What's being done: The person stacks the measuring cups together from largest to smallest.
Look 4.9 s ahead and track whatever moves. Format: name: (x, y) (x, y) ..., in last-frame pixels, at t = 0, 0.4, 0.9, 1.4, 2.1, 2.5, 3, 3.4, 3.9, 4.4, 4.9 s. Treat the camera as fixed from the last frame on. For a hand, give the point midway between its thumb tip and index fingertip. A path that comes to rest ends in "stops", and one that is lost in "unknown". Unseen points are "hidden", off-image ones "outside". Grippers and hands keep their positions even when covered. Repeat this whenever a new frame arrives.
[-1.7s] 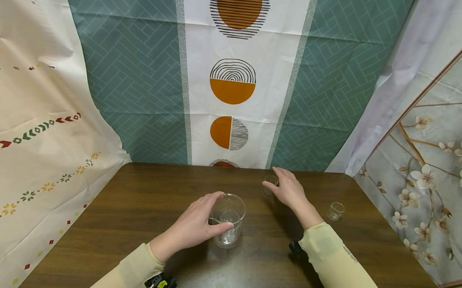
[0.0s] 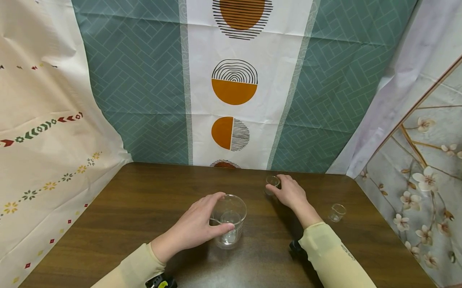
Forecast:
medium clear glass measuring cup: (272, 186) (272, 186) (272, 185) (272, 185) (273, 187) (272, 184) (270, 182) (269, 181) (265, 182) (260, 186) (258, 187)
right hand: (270, 181) (271, 183) (271, 181) (270, 181) (271, 183) (270, 181) (268, 179) (267, 178) (264, 179) (258, 182) (256, 184)

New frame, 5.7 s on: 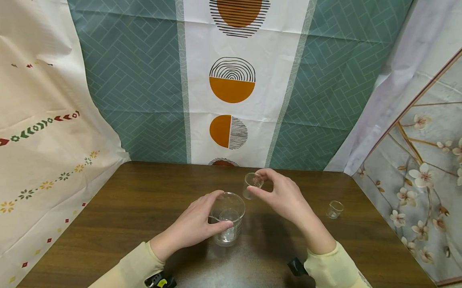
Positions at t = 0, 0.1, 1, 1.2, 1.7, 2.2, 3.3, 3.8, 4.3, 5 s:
medium clear glass measuring cup: (252, 186) (251, 186) (244, 192) (242, 193) (240, 196) (237, 199) (234, 204) (232, 205) (230, 209) (226, 214)
right hand: (251, 184) (249, 184) (240, 190) (239, 192) (237, 195) (234, 198) (230, 202) (228, 203) (226, 206) (224, 212)

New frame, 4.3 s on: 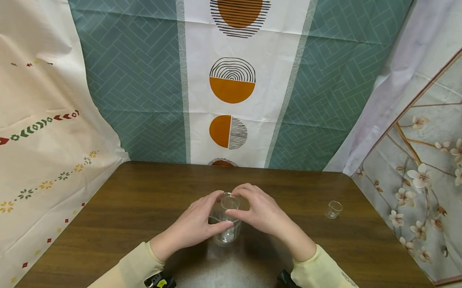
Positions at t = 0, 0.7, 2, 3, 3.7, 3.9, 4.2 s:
medium clear glass measuring cup: (230, 209) (226, 214) (225, 220) stops
right hand: (226, 206) (224, 211) (224, 217) (223, 217) (227, 206) (232, 205) (245, 205)

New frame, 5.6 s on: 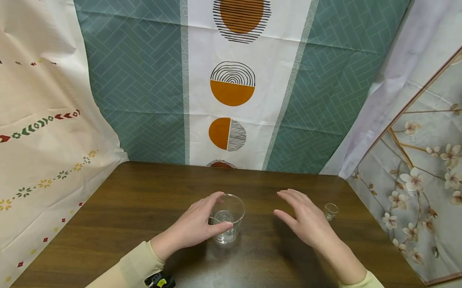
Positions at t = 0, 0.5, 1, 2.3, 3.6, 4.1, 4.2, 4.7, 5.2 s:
right hand: (274, 204) (281, 205) (289, 204) (315, 204) (325, 208) stops

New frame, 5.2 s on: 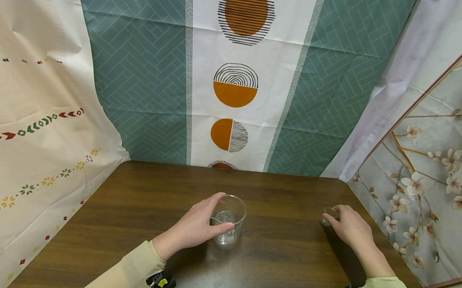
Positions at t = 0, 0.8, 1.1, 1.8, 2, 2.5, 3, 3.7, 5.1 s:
small clear glass measuring cup: (329, 217) (316, 211) (307, 210) (296, 211) (292, 210) (282, 209) (273, 207) (253, 200) (252, 194)
right hand: (328, 212) (314, 208) (305, 208) (293, 210) (289, 211) (280, 209) (271, 206) (250, 200) (249, 193)

